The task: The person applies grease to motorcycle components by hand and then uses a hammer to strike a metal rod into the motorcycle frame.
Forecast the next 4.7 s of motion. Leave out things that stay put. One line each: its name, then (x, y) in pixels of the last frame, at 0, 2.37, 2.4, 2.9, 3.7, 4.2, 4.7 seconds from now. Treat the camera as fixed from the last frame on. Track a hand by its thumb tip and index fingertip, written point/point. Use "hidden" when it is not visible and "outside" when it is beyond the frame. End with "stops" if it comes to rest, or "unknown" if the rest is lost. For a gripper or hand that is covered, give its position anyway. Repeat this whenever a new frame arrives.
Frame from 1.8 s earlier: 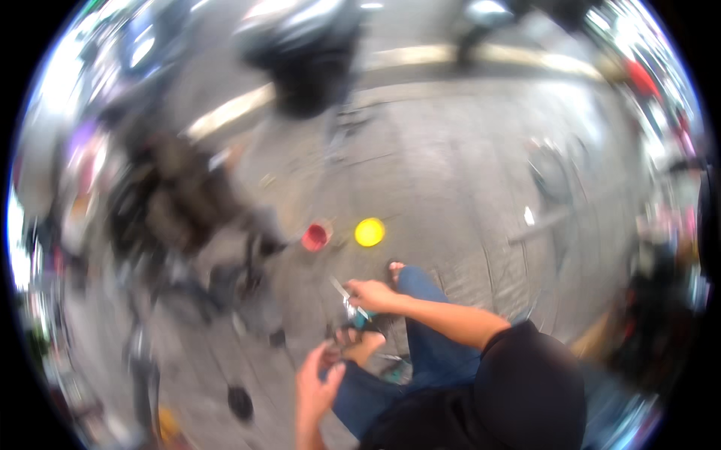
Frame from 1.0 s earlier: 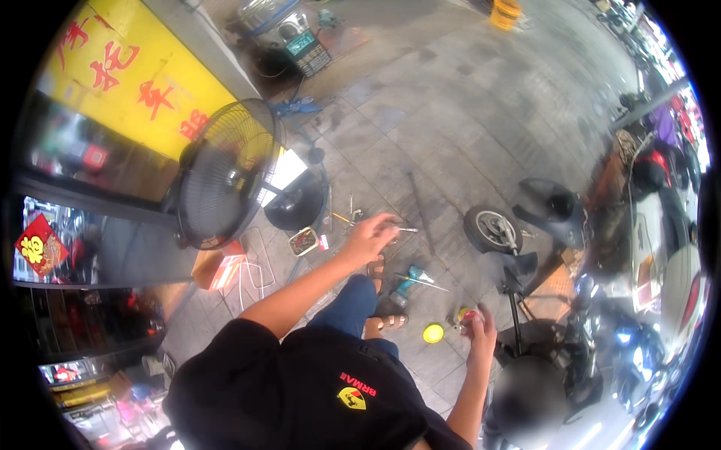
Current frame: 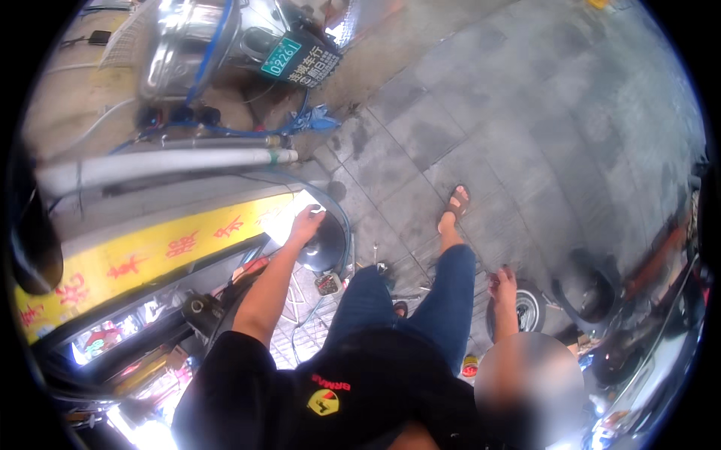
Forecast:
blue rag: (314, 119) (357, 287) (355, 295) (305, 384) (244, 389) (206, 358) (177, 338)
left hand: (324, 213)/(319, 209) (324, 334)/(344, 326) (321, 341)/(340, 332) (289, 419)/(298, 406) (230, 407)/(232, 405) (188, 373)/(192, 371) (168, 347)/(170, 347)
right hand: (500, 270)/(503, 265) (346, 342)/(344, 336) (341, 347)/(339, 342) (301, 413)/(303, 411) (232, 404)/(234, 405) (193, 377)/(195, 374) (157, 350)/(160, 352)

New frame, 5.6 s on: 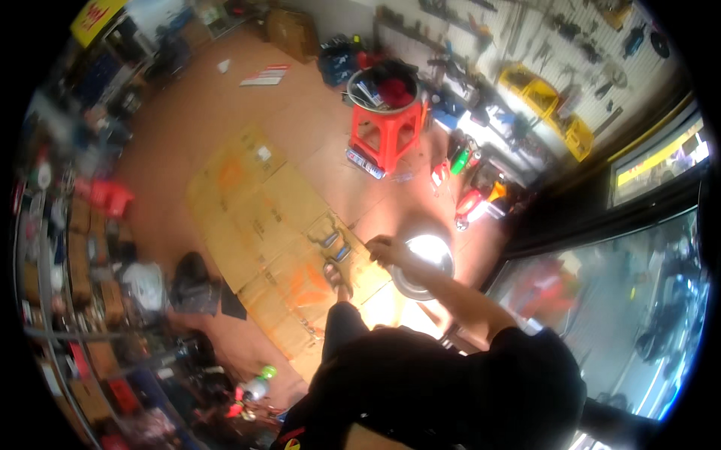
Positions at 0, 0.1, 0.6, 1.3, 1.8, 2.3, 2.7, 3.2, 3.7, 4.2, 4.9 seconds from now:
orange-handled hammer: hidden hidden hidden hidden hidden hidden (430, 126) (410, 132) (370, 116) (378, 380) (356, 438)
blue rag: (283, 343) (268, 320) (223, 223) (266, 175) (278, 177) (280, 175) (280, 178) (240, 192) (327, 170) (381, 332) (483, 400)
left hand: (271, 370)/(275, 373) (257, 345)/(261, 350) (235, 213)/(225, 222) (325, 203)/(323, 217) (320, 194)/(318, 206) (311, 196)/(310, 208) (304, 190)/(302, 201) (264, 164)/(261, 173) (342, 139)/(349, 147) (383, 349)/(403, 349) (517, 415)/(503, 419)
right hand: (371, 245)/(368, 247) (376, 221)/(375, 225) (424, 147)/(426, 152) (419, 120)/(425, 116) (417, 118)/(425, 112) (408, 107)/(416, 105) (430, 127)/(434, 126) (410, 132)/(414, 134) (379, 153)/(383, 151) (346, 393)/(364, 387) (370, 436)/(365, 437)

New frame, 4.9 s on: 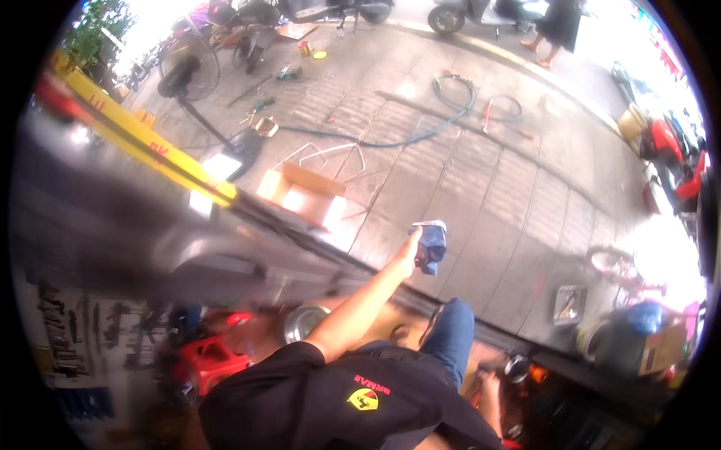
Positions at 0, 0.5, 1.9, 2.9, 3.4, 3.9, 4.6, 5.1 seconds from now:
orange-handled hammer: (482, 386) hidden (332, 27) (281, 66) (269, 65) (254, 43) outside outside
long dark metal rod: (255, 89) (255, 89) (255, 89) (255, 89) (248, 92) (241, 47) (235, 4) outside
blue rag: (429, 245) (366, 176) (269, 102) (265, 90) stops
left hand: (417, 226)/(432, 237) (361, 150)/(361, 154) (259, 84)/(259, 88) (277, 74)/(278, 73) (265, 70)/(269, 70) (245, 48)/(246, 54) outside outside
right hand: (482, 371)/(483, 375) (525, 263)/(528, 265) (323, 34)/(329, 33) (275, 80)/(276, 80) (265, 80)/(267, 82) (266, 27)/(267, 30) outside outside

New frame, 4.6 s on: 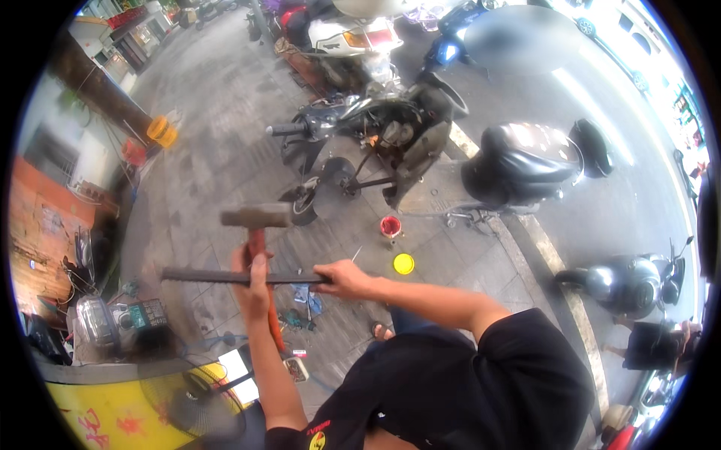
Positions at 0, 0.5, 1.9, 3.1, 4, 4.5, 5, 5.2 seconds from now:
orange-handled hammer: (263, 264) (461, 202) (594, 128) (562, 103) (525, 77) (535, 79) (535, 85) (524, 85)
long dark metal rod: (248, 277) (505, 167) (523, 37) (500, 45) (483, 66) (482, 70) (486, 67) (488, 64)
left hand: (259, 256)/(258, 245) (463, 191)/(463, 174) (565, 73)/(560, 69) (487, 66)/(485, 62) (474, 74)/(468, 68) (477, 82)/(473, 70) (478, 89)/(480, 81) (477, 87)/(479, 81)
right hand: (315, 288)/(324, 276) (500, 188)/(478, 185) (598, 116)/(596, 115) (554, 100)/(553, 103) (509, 62)/(509, 68) (516, 63)/(522, 71) (521, 75)/(520, 79) (514, 80)/(514, 79)

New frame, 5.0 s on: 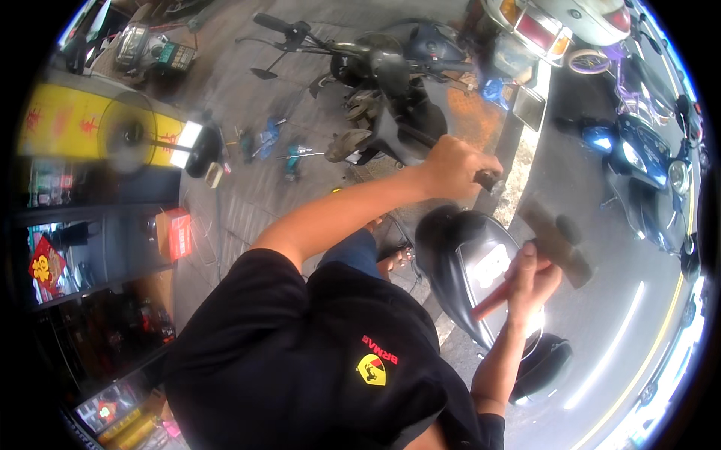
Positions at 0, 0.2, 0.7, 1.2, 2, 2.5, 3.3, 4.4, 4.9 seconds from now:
orange-handled hammer: (523, 276) (516, 254) (519, 275) (533, 268) (541, 260) (522, 228) (551, 273) (459, 323) (377, 295)
long dark metal rod: (445, 155) (448, 153) (444, 151) (462, 147) (472, 148) (450, 138) (464, 149) (294, 143) (154, 177)
left hand: (481, 173)/(495, 170) (483, 171)/(496, 170) (471, 168)/(488, 161) (488, 160)/(503, 145) (514, 172)/(530, 156) (484, 156)/(501, 134) (508, 188)/(522, 184) unknown
right hand: (528, 242)/(529, 243) (513, 230)/(522, 231) (525, 239)/(525, 245) (537, 225)/(540, 230) (566, 214)/(558, 227) (514, 200)/(522, 204) (562, 225)/(561, 244) (463, 294)/(466, 295) (362, 276)/(375, 278)

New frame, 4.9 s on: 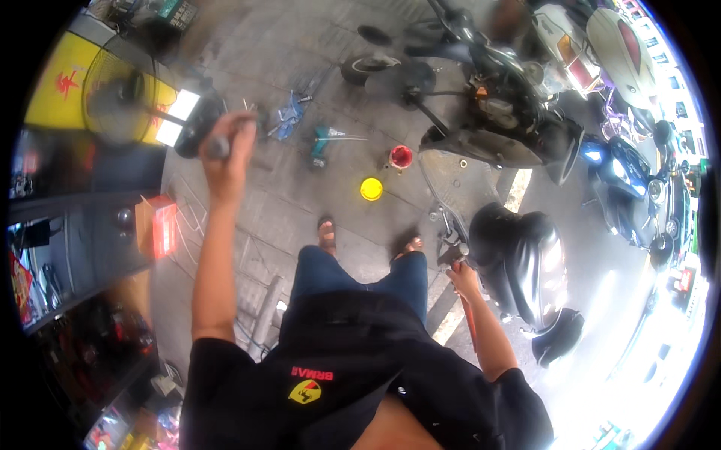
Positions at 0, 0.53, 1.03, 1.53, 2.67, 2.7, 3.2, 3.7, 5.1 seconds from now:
orange-handled hammer: (463, 287) (387, 287) (370, 250) (341, 235) (332, 196) (331, 193) (333, 191) (337, 180) hidden
long dark metal rod: (229, 152) (223, 105) (315, 99) (314, 110) hidden hidden hidden hidden hidden
left hand: (249, 124)/(252, 120) (239, 93)/(244, 90) (315, 96)/(322, 96) (313, 135)/(315, 137) (269, 202)/(276, 198) (267, 201)/(272, 198) (275, 141)/(278, 142) (276, 101)/(277, 102) (194, 279)/(196, 278)
right hand: (448, 271)/(455, 271) (376, 269)/(381, 274) (363, 228)/(370, 236) (331, 228)/(340, 234) (326, 195)/(334, 201) (326, 193)/(333, 198) (327, 172)/(329, 175) (332, 183)/(346, 175) (306, 146)/(311, 139)

